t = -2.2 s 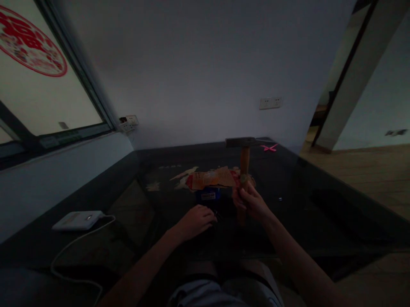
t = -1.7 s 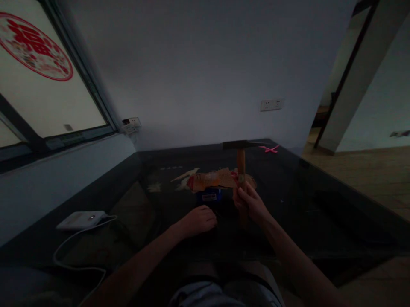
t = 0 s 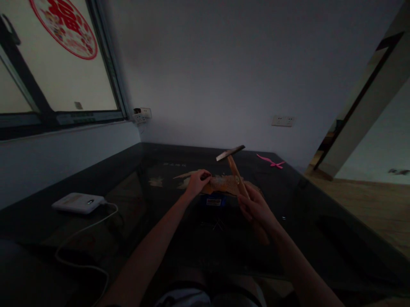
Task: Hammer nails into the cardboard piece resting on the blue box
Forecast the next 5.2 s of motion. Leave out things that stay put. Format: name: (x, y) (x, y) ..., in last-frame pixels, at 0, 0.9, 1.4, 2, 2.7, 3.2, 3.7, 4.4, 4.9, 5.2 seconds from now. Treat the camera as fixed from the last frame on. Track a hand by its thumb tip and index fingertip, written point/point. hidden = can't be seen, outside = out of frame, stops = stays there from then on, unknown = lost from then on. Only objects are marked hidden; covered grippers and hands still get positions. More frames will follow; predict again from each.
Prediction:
wooden-handled hammer: (238, 179) (230, 183) stops
right hand: (237, 194)/(234, 184) (234, 197)/(227, 189) stops

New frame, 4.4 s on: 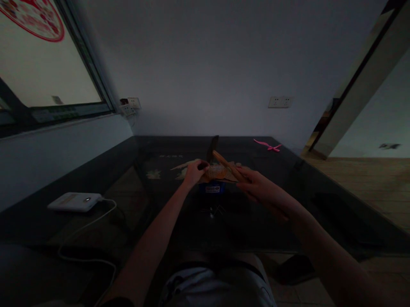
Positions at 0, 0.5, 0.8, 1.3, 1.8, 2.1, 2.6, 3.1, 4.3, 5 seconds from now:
wooden-handled hammer: (231, 169) (230, 168) (230, 168) (231, 168) (228, 169) (232, 167) (229, 168) (228, 171) (238, 163) (243, 171)
right hand: (236, 187)/(227, 176) (236, 186)/(227, 176) (236, 186)/(226, 174) (235, 185)/(227, 175) (235, 186)/(226, 175) (236, 184)/(228, 175) (236, 185)/(226, 174) (236, 187)/(227, 177) (241, 180)/(236, 170) (245, 184)/(238, 176)

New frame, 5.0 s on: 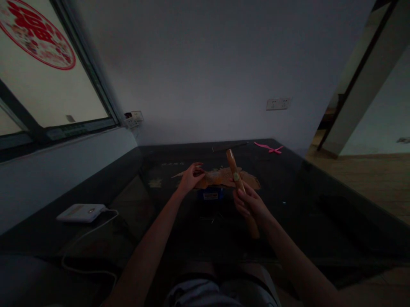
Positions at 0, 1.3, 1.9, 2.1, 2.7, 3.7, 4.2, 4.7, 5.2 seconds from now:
wooden-handled hammer: (236, 177) (250, 170) (261, 169) (260, 167) (238, 173) (223, 166) (224, 173) stops
small metal nail: hidden hidden hidden (202, 181) (207, 171) (207, 172) hidden hidden hidden
left hand: (204, 175)/(203, 165) (214, 213)/(214, 214) (212, 203)/(216, 200) (202, 183)/(202, 181) (206, 170)/(206, 169) (207, 174)/(207, 172) stops
right hand: (238, 190)/(232, 182) (244, 188)/(243, 177) (246, 186)/(249, 198) (247, 186)/(248, 196) (234, 193)/(236, 199) (230, 184)/(229, 184) (232, 188)/(230, 186) (232, 190)/(229, 187) (231, 191)/(235, 195)

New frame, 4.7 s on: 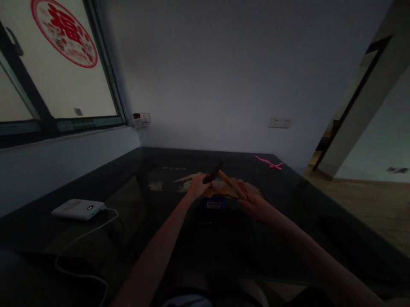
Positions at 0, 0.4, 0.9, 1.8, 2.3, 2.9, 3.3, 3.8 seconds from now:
right hand: (238, 200)/(235, 196) (237, 201)/(240, 205) (237, 202)/(242, 206) (237, 203)/(242, 208) (238, 202)/(243, 207) (238, 202)/(240, 207) (240, 201)/(238, 202) (239, 202)/(235, 200)

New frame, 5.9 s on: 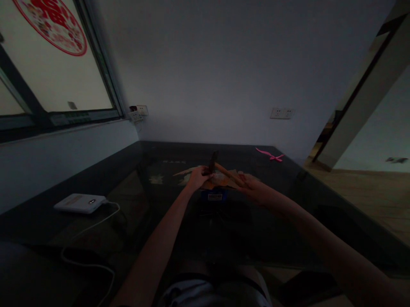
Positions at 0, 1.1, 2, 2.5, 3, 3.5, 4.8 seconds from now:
wooden-handled hammer: (230, 176) (233, 169) (235, 168) (235, 179) (240, 181) (245, 181) (245, 182)
left hand: (213, 176)/(212, 171) (213, 175)/(212, 170) (213, 176)/(212, 171) (211, 175)/(211, 170) (209, 175)/(209, 170) (224, 218)/(226, 217) (214, 168)/(213, 168)
right hand: (237, 187)/(231, 180) (238, 182)/(242, 188) (238, 182)/(244, 185) (238, 192)/(240, 202) (242, 193)/(242, 202) (242, 194)/(246, 200) (242, 193)/(246, 200)

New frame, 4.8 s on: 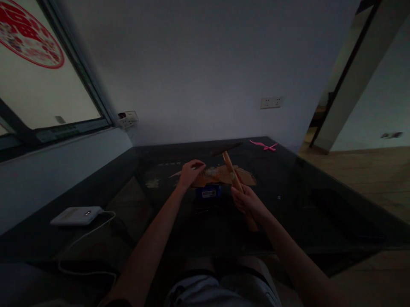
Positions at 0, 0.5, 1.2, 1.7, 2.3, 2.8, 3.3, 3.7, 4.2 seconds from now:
wooden-handled hammer: (234, 177) (231, 176) (227, 166) (224, 169) (226, 168) (226, 166) (224, 168) (224, 167) (224, 172)
right hand: (232, 188)/(236, 194) (229, 189)/(235, 195) (230, 181)/(234, 181) (231, 184)/(231, 183) (231, 185)/(230, 183) (230, 183)/(231, 182) (232, 186)/(227, 183) stops

